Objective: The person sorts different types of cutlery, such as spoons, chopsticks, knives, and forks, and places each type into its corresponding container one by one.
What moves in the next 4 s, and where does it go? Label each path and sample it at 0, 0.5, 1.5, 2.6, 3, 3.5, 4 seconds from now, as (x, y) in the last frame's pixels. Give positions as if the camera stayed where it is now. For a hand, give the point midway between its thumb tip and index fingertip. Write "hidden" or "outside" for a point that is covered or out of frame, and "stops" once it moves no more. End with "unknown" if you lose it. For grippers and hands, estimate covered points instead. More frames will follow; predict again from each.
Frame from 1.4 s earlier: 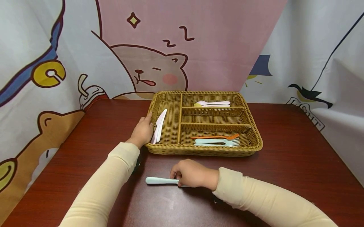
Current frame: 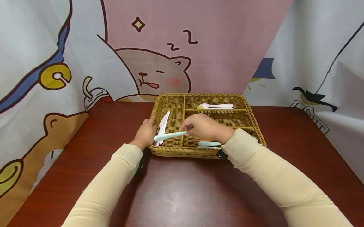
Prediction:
light blue plastic knife: (177, 134) (175, 127) (169, 129) (166, 134) stops
right hand: (187, 136) (186, 125) (180, 123) (175, 128) (174, 129) (172, 129) (169, 127)

